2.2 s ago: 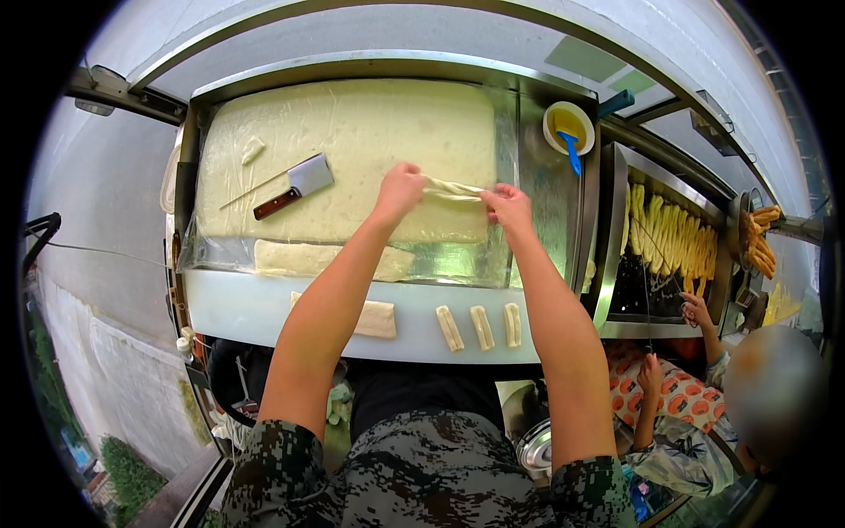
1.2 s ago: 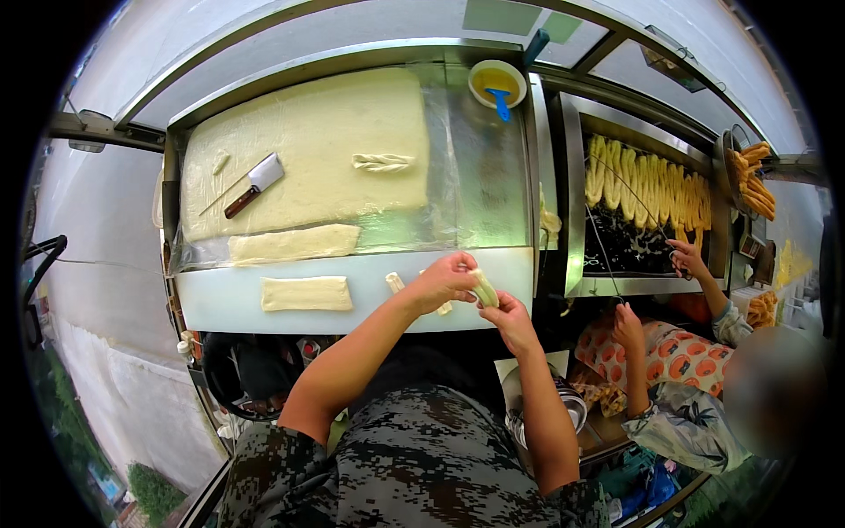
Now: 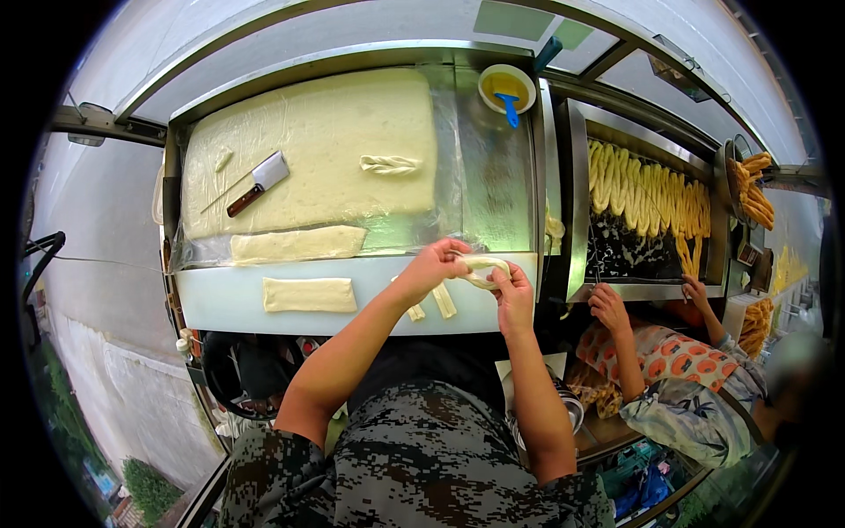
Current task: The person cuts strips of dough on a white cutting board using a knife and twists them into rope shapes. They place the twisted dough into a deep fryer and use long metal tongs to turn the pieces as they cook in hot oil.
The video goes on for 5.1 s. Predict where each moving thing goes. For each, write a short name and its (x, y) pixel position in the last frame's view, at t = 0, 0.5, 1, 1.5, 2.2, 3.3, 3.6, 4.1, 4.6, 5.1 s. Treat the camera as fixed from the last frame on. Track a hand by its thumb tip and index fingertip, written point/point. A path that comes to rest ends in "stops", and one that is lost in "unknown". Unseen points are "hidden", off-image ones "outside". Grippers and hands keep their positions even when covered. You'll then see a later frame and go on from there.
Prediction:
twisted dough piece: (483, 269) (480, 261) (421, 201) (387, 142) stops
twisted dough piece: (444, 302) (444, 302) (444, 302) (444, 302) (457, 294) (441, 254) (413, 180) (392, 118) stops
twisted dough piece: (413, 310) (413, 310) (413, 310) (413, 310) (413, 310) (413, 310) (413, 310) (413, 310) (415, 305) (443, 283)
left hand: (466, 270)/(469, 254) (476, 276)/(479, 244) (398, 190)/(398, 181) (425, 266)/(421, 254) (453, 294)/(457, 274) (434, 249)/(429, 240) (389, 175)/(390, 166) (388, 260)/(386, 249) (412, 298)/(406, 292) (434, 293)/(439, 273)
right hand: (498, 268)/(497, 260) (505, 251)/(480, 246) (443, 208)/(445, 202) (455, 230)/(456, 232) (460, 308)/(457, 300) (457, 242)/(443, 248) (438, 180)/(441, 174) (438, 220)/(438, 221) (429, 318)/(429, 304) (459, 276)/(453, 271)

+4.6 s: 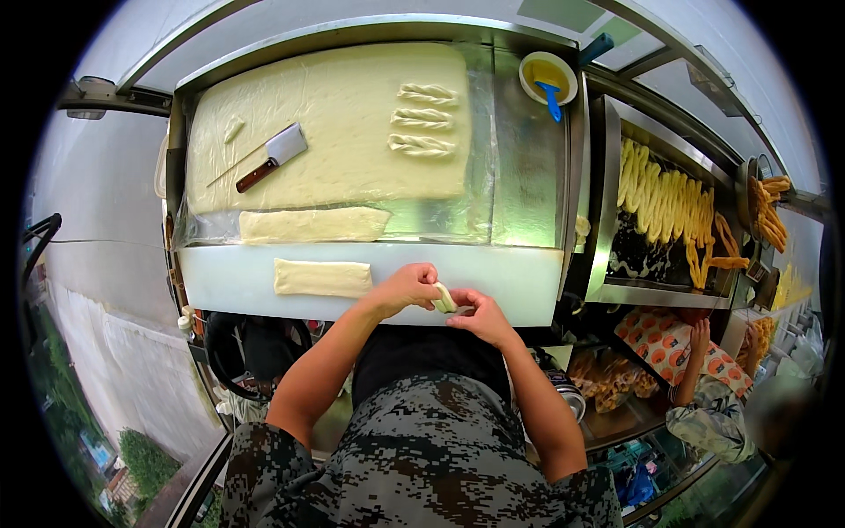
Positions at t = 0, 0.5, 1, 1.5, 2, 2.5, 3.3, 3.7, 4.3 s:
twisted dough piece: (444, 298) (476, 277) (487, 265) (450, 232) (430, 72) stops
short flat dough strip: (322, 279) (322, 279) (322, 279) (322, 279) (322, 279) (322, 279) (324, 280) (310, 284) (390, 301)
left hand: (438, 290)/(431, 283) (462, 286)/(468, 265) (486, 279)/(490, 250) (438, 229)/(438, 213) (399, 67)/(387, 60) (368, 308)/(363, 299) (294, 258)/(285, 259) (294, 262)/(289, 255) (356, 274)/(354, 269)
right hand: (453, 312)/(453, 297) (491, 269)/(484, 264) (508, 252)/(489, 248) (470, 242)/(470, 234) (482, 88)/(490, 86) (445, 291)/(445, 295) (366, 261)/(377, 272) (348, 263)/(367, 270) (459, 267)/(471, 284)

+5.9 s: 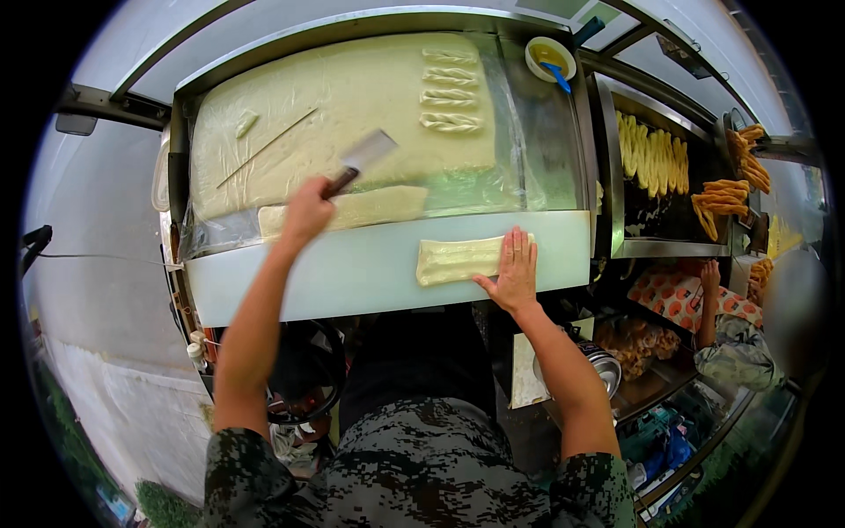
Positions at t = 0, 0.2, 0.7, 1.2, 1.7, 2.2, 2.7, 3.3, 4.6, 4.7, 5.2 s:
cleaver with wooden handle: (357, 162) (501, 254) (538, 255) (524, 257) (520, 270) (509, 252) (489, 244) (477, 259) (442, 261) (435, 249) (488, 305)
dough end scrap: hidden hidden hidden hidden hidden hidden hidden hidden (423, 251) (423, 251) (378, 234)
left hand: (322, 198)/(327, 186) (461, 287)/(467, 267) (433, 261)/(425, 228) (433, 264)/(423, 229) (433, 259)/(425, 227) (431, 259)/(423, 230) (431, 257)/(423, 228) (423, 260)/(415, 233) (427, 264)/(419, 238) (426, 262)/(418, 235) (373, 227)/(365, 223)
right hand: (475, 276)/(512, 233) (483, 258)/(488, 253) (537, 263)/(543, 262) (522, 264)/(527, 264) (515, 279)/(522, 281) (512, 267)/(515, 264) (490, 254)/(497, 252) (477, 269)/(483, 269) (442, 268)/(450, 269) (440, 262)/(447, 262) (480, 313)/(484, 311)

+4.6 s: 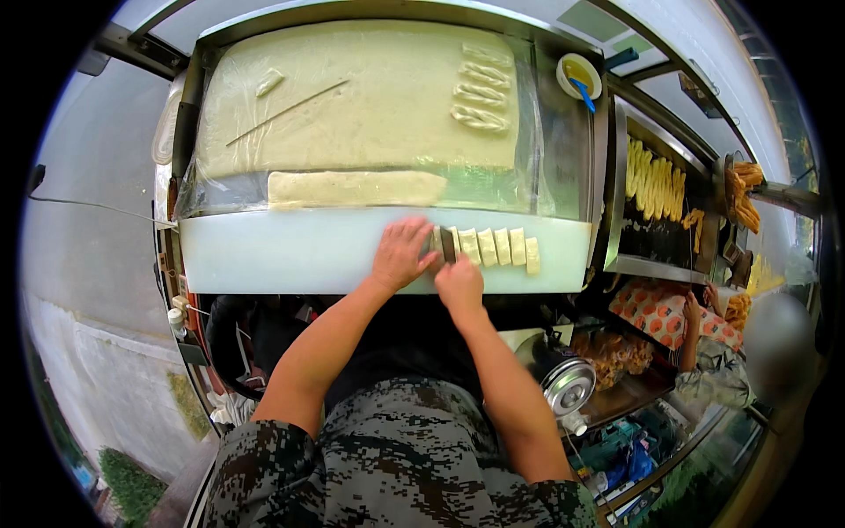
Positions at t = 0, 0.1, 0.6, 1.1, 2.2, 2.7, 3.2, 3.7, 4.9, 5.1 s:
cleaver with wooden handle: (449, 251) (444, 238) (486, 298) (513, 299) (544, 302) (542, 282) (536, 276) (524, 255) (537, 299) (532, 300)
dough end scrap: (434, 239) (434, 239) (392, 215) (263, 84) stops
left hand: (433, 252)/(429, 225) (433, 249)/(429, 222) (387, 207)/(378, 203) (415, 172)/(411, 163) (521, 249)/(519, 240) (522, 243)/(525, 238) (522, 236)/(519, 229) (520, 227)/(518, 224) (499, 243)/(496, 232) (492, 241)/(486, 236)
right hand: (446, 258)/(453, 260) (445, 251)/(451, 253) (477, 306)/(480, 304) (506, 304)/(507, 304) (535, 306)/(535, 308) (536, 285)/(539, 288) (534, 280)/(538, 281) (526, 270)/(530, 271) (526, 301)/(527, 301) (521, 301)/(523, 302)

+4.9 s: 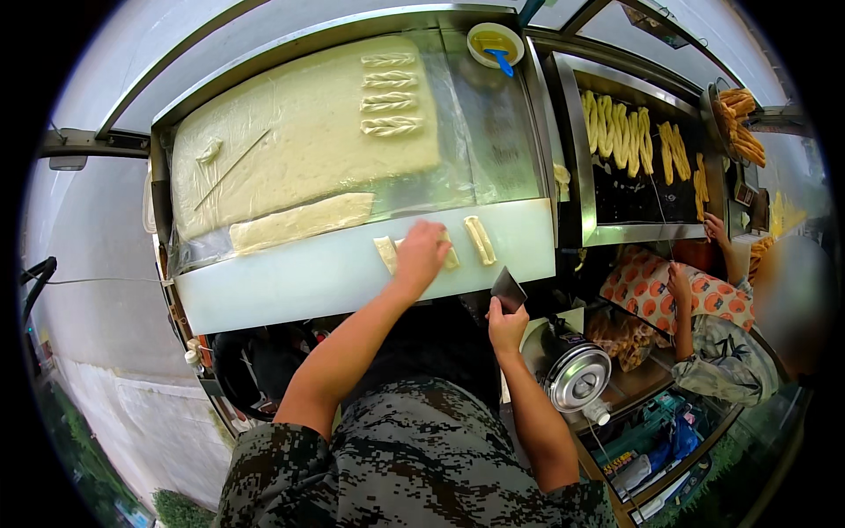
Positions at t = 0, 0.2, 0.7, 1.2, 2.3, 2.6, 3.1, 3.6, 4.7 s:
cleaver with wooden handle: (507, 294) (502, 296) (484, 283) (467, 271) (476, 297) (477, 298) (475, 298) (444, 285) (493, 316)
small cut dough piece: (406, 249) (406, 249) (406, 249) (406, 249) (406, 249) (413, 257) (432, 280) (428, 272) (416, 256)
left hand: (448, 245)/(441, 234) (442, 244)/(436, 239) (456, 243)/(457, 239) (452, 238)/(452, 234) (401, 263)/(394, 261) (412, 255)/(404, 247) (429, 263)/(430, 256) (421, 248)/(423, 242) (233, 187)/(223, 181)
right hand: (494, 298)/(497, 298) (490, 299)/(493, 300) (477, 287)/(483, 286) (469, 278)/(474, 278) (466, 299)/(470, 299) (465, 299)/(470, 300) (466, 300)/(473, 297) (444, 288)/(450, 289) (480, 314)/(479, 318)

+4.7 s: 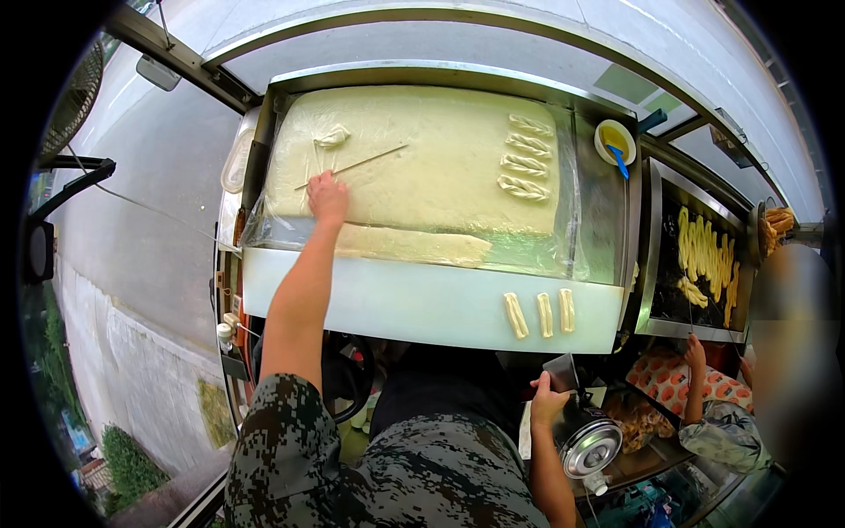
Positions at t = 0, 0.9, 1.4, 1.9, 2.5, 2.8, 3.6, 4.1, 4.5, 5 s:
cleaver with wooden handle: (560, 376) (442, 196) (389, 157) stops
small cut dough piece: (566, 310) (566, 310) (566, 310) (576, 338) (608, 327) (603, 313) (517, 245) (452, 169) stops
small cut dough piece: (544, 314) (544, 314) (544, 314) (544, 314) (544, 314) (544, 314) (544, 314) (544, 314) (552, 324) (583, 310)
thin wooden stick: (351, 166) (345, 144) stops
left hand: (343, 182)/(335, 172) (418, 227)/(425, 207) (552, 293)/(547, 281) (580, 329)/(575, 321) (604, 327)/(610, 316) (603, 303)/(608, 287) (498, 237)/(500, 226) (515, 261)/(510, 247) (542, 324)/(540, 316) (564, 319)/(572, 297)
right hand: (546, 373)/(542, 376) (494, 309)/(500, 298) (560, 335)/(560, 333) (575, 347)/(573, 334) (613, 333)/(611, 322) (606, 328)/(607, 321) (530, 253)/(532, 245) (564, 263)/(563, 262) (547, 342)/(550, 332) (581, 312)/(576, 308)

